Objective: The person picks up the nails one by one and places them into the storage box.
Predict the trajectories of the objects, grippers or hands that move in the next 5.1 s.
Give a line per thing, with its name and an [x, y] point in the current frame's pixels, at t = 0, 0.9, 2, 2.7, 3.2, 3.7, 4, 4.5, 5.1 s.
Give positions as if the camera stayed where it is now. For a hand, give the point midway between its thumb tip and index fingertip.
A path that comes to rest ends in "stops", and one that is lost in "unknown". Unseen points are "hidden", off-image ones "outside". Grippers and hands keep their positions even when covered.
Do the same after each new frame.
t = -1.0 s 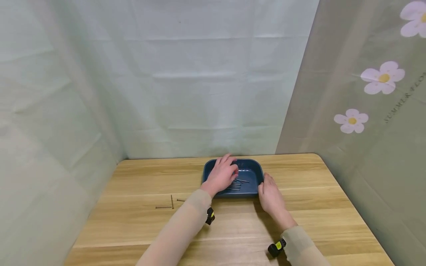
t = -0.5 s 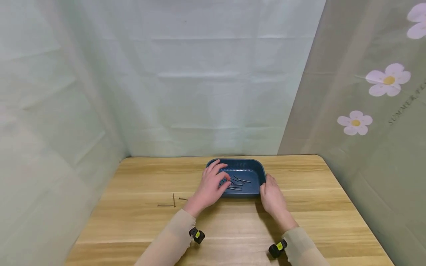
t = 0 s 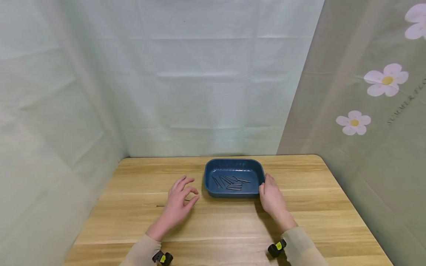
thin metal nail: [161, 206] [161, 206] [166, 206] [166, 206] [166, 205] [168, 202] [173, 201] [189, 199] [218, 194]
left hand: [190, 197] [154, 206] [153, 208] [153, 208] [153, 208] [155, 206] [161, 205] [177, 203] [206, 196]

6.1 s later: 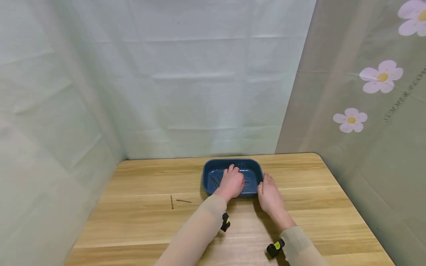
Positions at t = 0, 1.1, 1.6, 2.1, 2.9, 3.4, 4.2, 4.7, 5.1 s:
left hand: [236, 185] [242, 184] [241, 181] [235, 181] [196, 196] [169, 203] [163, 204] [163, 209] [163, 209]

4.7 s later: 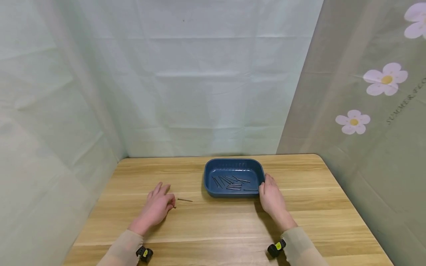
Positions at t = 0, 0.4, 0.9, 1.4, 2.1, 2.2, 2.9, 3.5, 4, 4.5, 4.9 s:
thin metal nail: [174, 205] [173, 206] [173, 206] [175, 202] [190, 192] [193, 191] hidden hidden hidden hidden hidden
left hand: [164, 208] [164, 207] [163, 208] [167, 204] [183, 194] [185, 193] [214, 187] [237, 184] [244, 184] stops

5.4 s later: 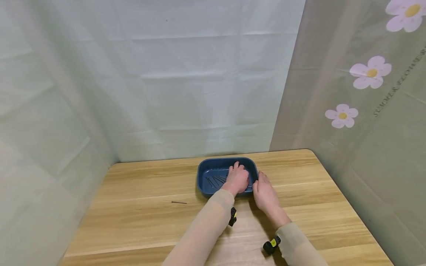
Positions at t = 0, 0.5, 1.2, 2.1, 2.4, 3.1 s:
left hand: [241, 180] [240, 181] [239, 180] [230, 180] [225, 178] [211, 185]

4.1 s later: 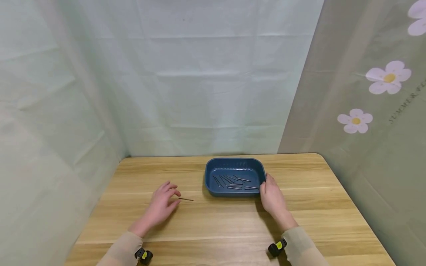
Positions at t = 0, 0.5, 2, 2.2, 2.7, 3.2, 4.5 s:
thin metal nail: [186, 199] [186, 199] [188, 199] [188, 199] [188, 198] [191, 193] [228, 185]
left hand: [173, 200] [173, 200] [178, 201] [177, 201] [177, 200] [181, 195] [217, 187]

